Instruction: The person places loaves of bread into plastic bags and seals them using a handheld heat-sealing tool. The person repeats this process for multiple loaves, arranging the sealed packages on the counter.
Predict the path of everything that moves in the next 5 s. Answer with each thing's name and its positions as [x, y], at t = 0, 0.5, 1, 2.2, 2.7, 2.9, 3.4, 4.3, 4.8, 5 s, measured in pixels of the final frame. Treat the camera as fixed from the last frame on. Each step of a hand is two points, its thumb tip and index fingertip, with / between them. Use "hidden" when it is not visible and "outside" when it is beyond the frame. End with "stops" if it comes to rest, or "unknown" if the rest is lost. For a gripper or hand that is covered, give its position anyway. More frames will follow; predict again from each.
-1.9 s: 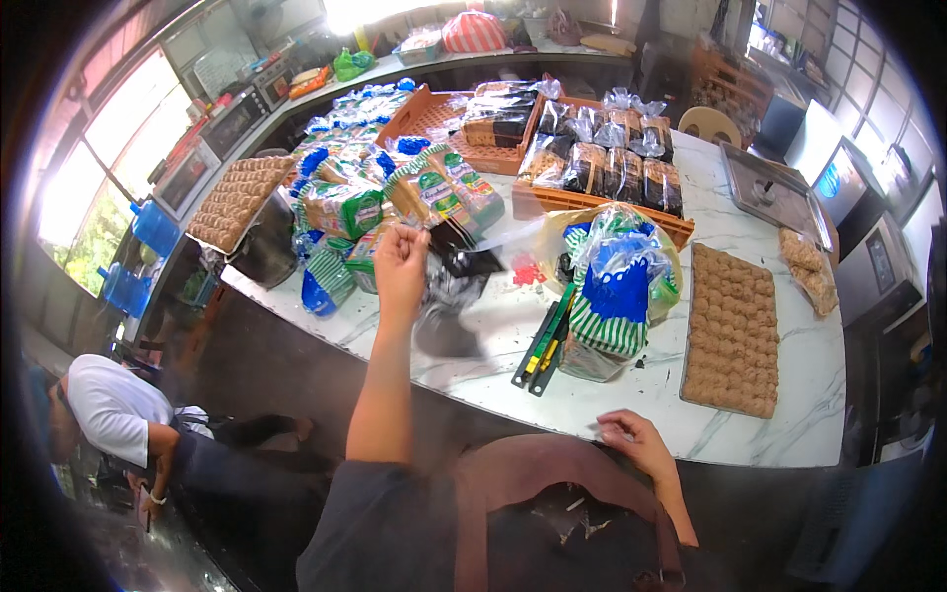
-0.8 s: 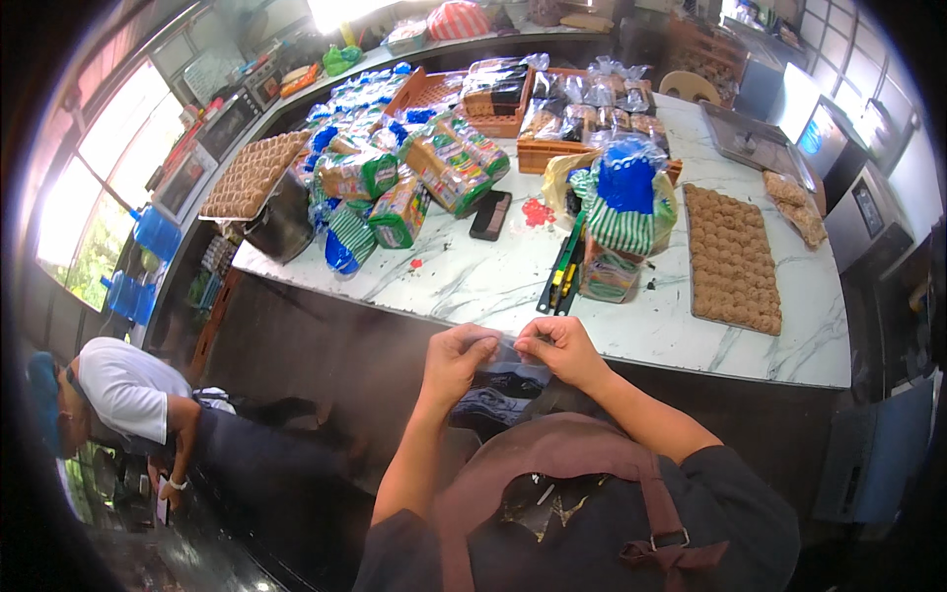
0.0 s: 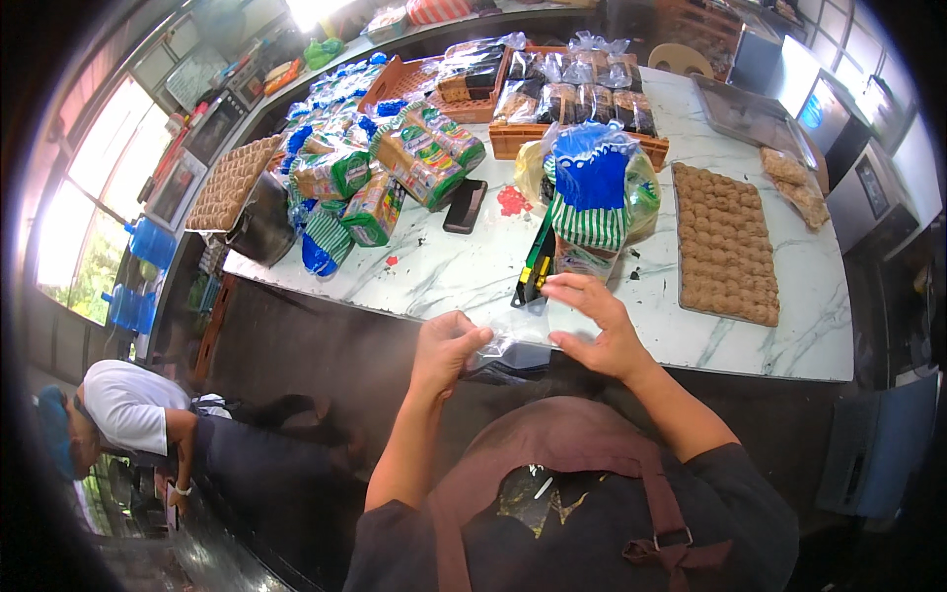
black and clear plastic bag: [513, 349] [517, 375] [516, 377] [496, 370] [508, 382] [493, 364] [508, 353] [566, 355] [606, 348] [601, 345]
left hand: [490, 330]/[476, 338] [502, 320]/[502, 336] [503, 320]/[508, 332] [469, 312]/[477, 327] [491, 318]/[495, 334] [465, 305]/[473, 320] [454, 297]/[461, 311] [534, 273]/[517, 264] [519, 261]/[506, 246] [580, 299]/[587, 268]
right hand: [554, 333]/[546, 284] [520, 339]/[523, 330] [527, 344]/[518, 324] [555, 347]/[544, 333] [529, 340]/[533, 331] [537, 343]/[543, 333] [553, 351]/[555, 341] [600, 372]/[600, 352] [635, 359]/[637, 349] [630, 348]/[630, 339]

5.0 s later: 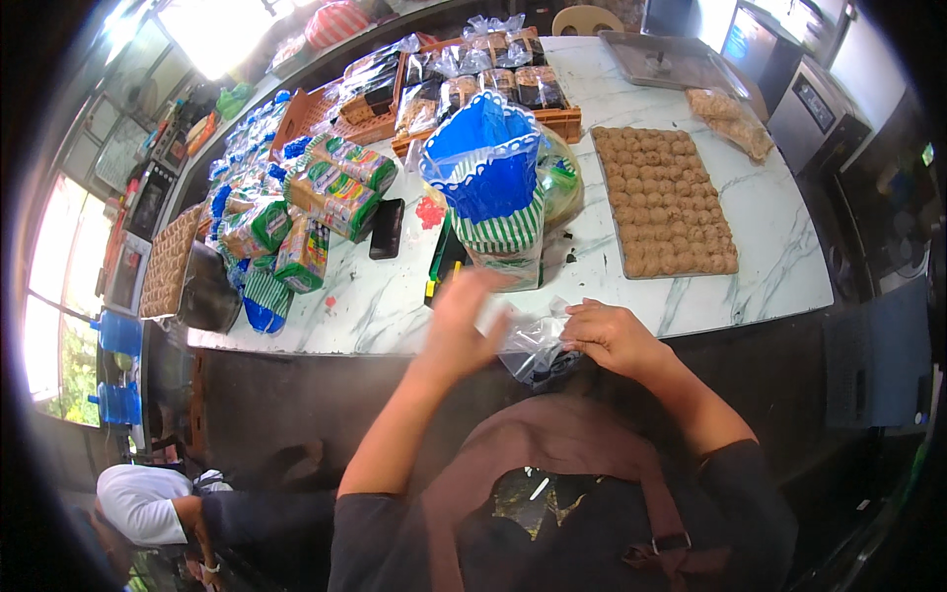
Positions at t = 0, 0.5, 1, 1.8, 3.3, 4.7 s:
black and clear plastic bag: [537, 351] [487, 388] [429, 418] [425, 355] [388, 342] [367, 406]
left hand: [502, 311]/[501, 278] [469, 370]/[474, 373] [305, 352]/[342, 362] [343, 359]/[379, 322] [332, 394]/[354, 329] [275, 394]/[293, 357]
right hand: [569, 347]/[568, 337] [542, 361]/[553, 340] [480, 431]/[484, 420] [458, 251]/[431, 267] [441, 265]/[405, 256] [459, 392]/[387, 382]

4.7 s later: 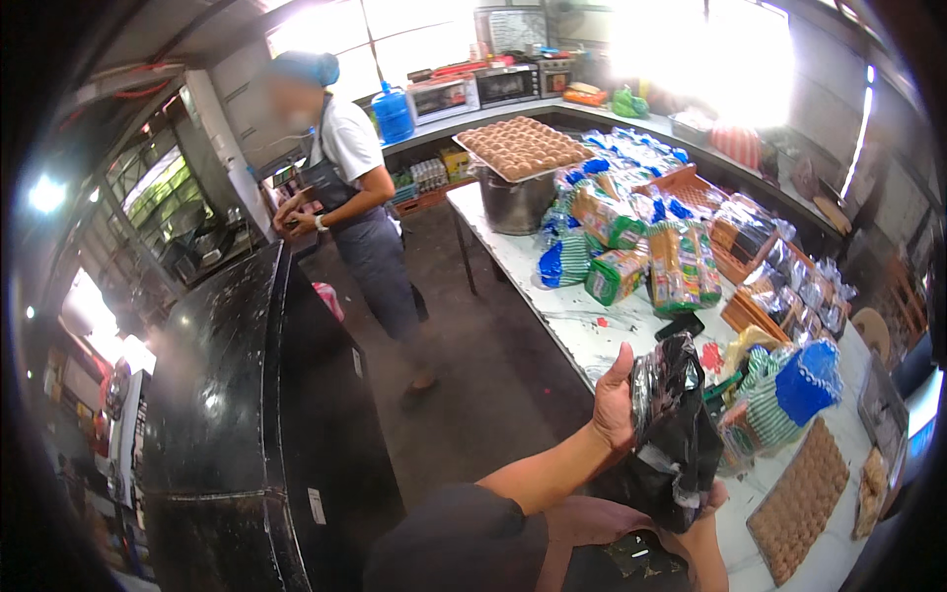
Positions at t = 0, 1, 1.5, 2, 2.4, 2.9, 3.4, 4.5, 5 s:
black and clear plastic bag: [672, 429] [677, 502] [731, 507] [764, 460] [765, 447] [753, 454] [744, 454] [730, 467] [734, 472]
left hand: [613, 346]/[669, 352] [703, 376]/[694, 402] [746, 434]/[743, 435] [776, 394]/[769, 383] [783, 381]/[773, 374] [768, 387]/[760, 386] [750, 383]/[745, 383] [715, 405]/[719, 419] [705, 410]/[711, 421]
right hand: [733, 477]/[690, 430] [721, 505]/[695, 491] [768, 503]/[767, 497] [801, 465]/[803, 463] [803, 434]/[802, 439] [797, 427]/[789, 427] [784, 429]/[779, 435] [763, 470]/[758, 457] [750, 484]/[743, 475]

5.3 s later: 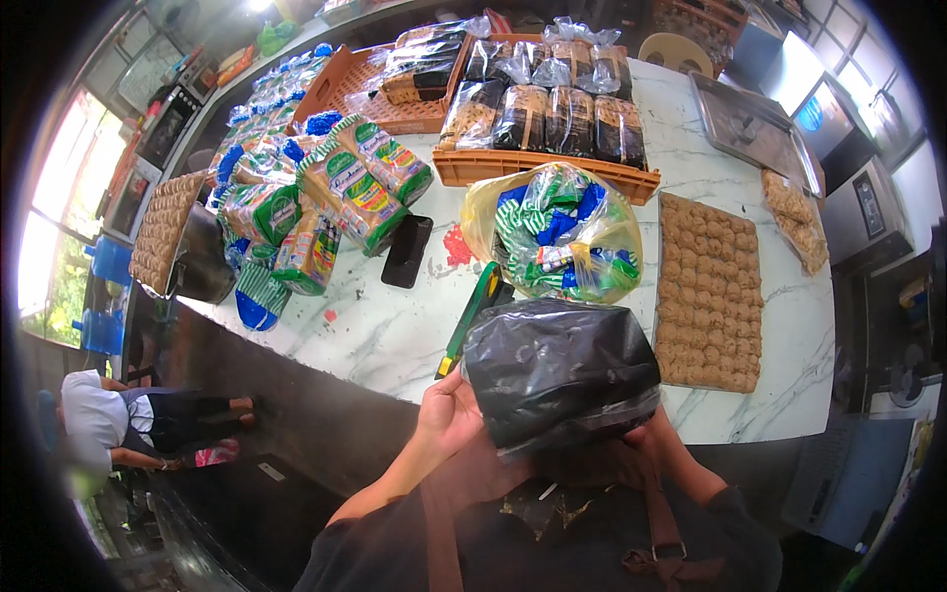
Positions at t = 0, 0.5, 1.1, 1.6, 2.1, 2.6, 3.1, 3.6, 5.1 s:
black and clear plastic bag: [561, 377] [553, 382] [560, 388] [572, 413] [530, 396] [560, 335] [564, 351] [575, 375] [605, 337]
blue and green striped bread wrapper: [550, 307] [550, 307] [550, 307] [550, 307] [550, 307] [550, 307] [550, 307] [550, 307] [537, 342]
left hand: [458, 368]/[482, 356] [460, 385]/[481, 370] [478, 347]/[483, 330] [458, 336]/[491, 330] [481, 331]/[474, 331] [482, 281]/[492, 287] [496, 324]/[510, 325] [483, 365]/[498, 362] [533, 348]/[526, 329]
right hand: [623, 368]/[596, 366] [608, 377]/[590, 374] [598, 372]/[597, 346] [598, 362]/[599, 357] [580, 343]/[586, 343] [591, 289]/[583, 284] [590, 340]/[572, 327] [597, 383]/[584, 367] [580, 375]/[585, 337]

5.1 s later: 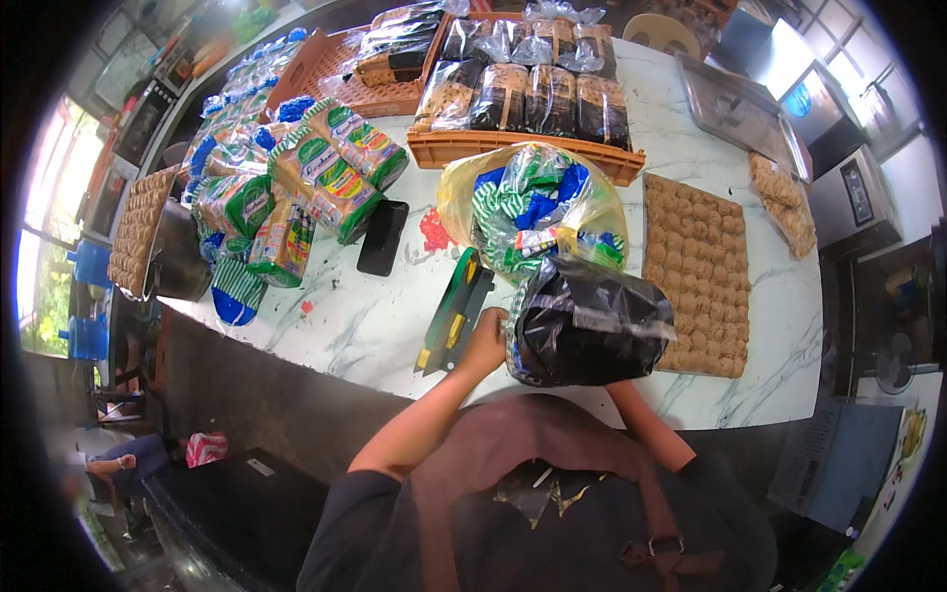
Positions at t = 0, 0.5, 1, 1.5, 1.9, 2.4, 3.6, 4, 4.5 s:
black and clear plastic bag: [589, 323] [581, 329] [578, 331] [564, 351] [576, 337] [571, 321] [579, 380] [572, 376] [547, 378]
blue and green striped bread wrapper: [518, 333] hidden hidden hidden hidden [561, 429] [648, 390] [658, 411] [675, 444]
loaf of sliced bread: hidden hidden hidden hidden hidden [565, 342] [580, 348] [575, 350] [566, 363]
left hand: [514, 335]/[507, 315] [552, 375]/[550, 321] [530, 398]/[530, 316] [535, 379]/[535, 321] [531, 372]/[528, 317] [546, 397]/[531, 347] [539, 375]/[555, 363] [550, 389]/[550, 379] [501, 367]/[517, 352]
right hand: [564, 362]/[568, 323] [546, 377]/[547, 336] [549, 396]/[552, 350] [545, 386]/[541, 353] [540, 373]/[544, 341] [558, 420]/[552, 372] [589, 378]/[558, 331] [587, 392]/[555, 350] [567, 415]/[556, 388]

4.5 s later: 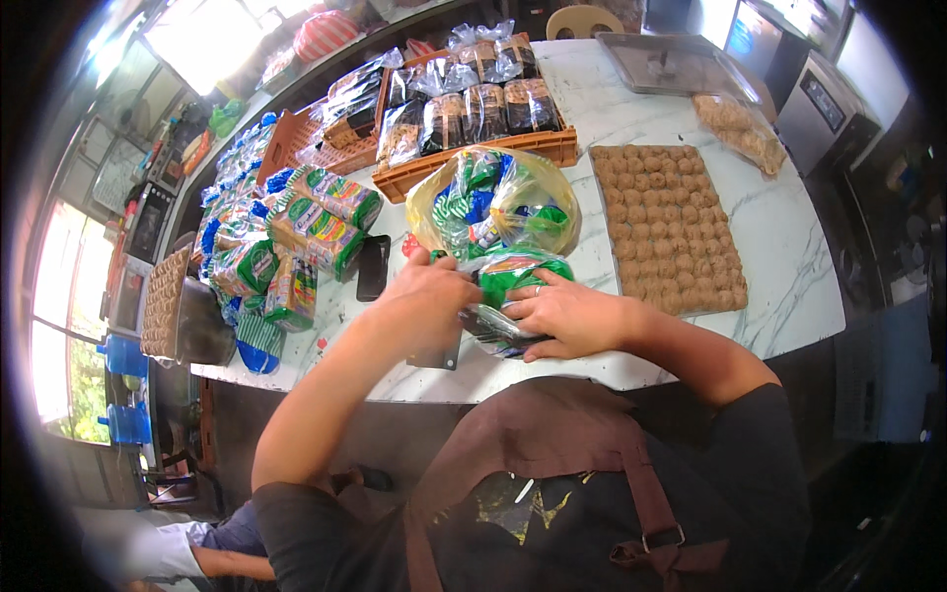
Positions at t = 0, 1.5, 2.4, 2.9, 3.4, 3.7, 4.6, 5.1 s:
black and clear plastic bag: [503, 329] [499, 342] [485, 351] stops
blue and green striped bread wrapper: [522, 284] [522, 361] [507, 353] [430, 374] [204, 227] [356, 109] [457, 197] [460, 198]
loaf of sliced bread: [518, 312] hidden hidden hidden [511, 358] stops
yellow plastic bag of wrappers: [493, 204] [493, 204] [493, 204] [493, 204] [493, 204] [493, 204] [489, 204] [458, 164]
left hand: [457, 326]/[470, 311] [491, 367]/[505, 343] [426, 369]/[464, 350] [354, 396]/[360, 334] unknown
right hand: [536, 363]/[520, 341] [587, 402]/[589, 395] [568, 381]/[555, 367] [508, 426]/[382, 251] [457, 364]/[417, 310] [366, 96]/[342, 93] [503, 231]/[511, 188] [502, 236]/[487, 216]

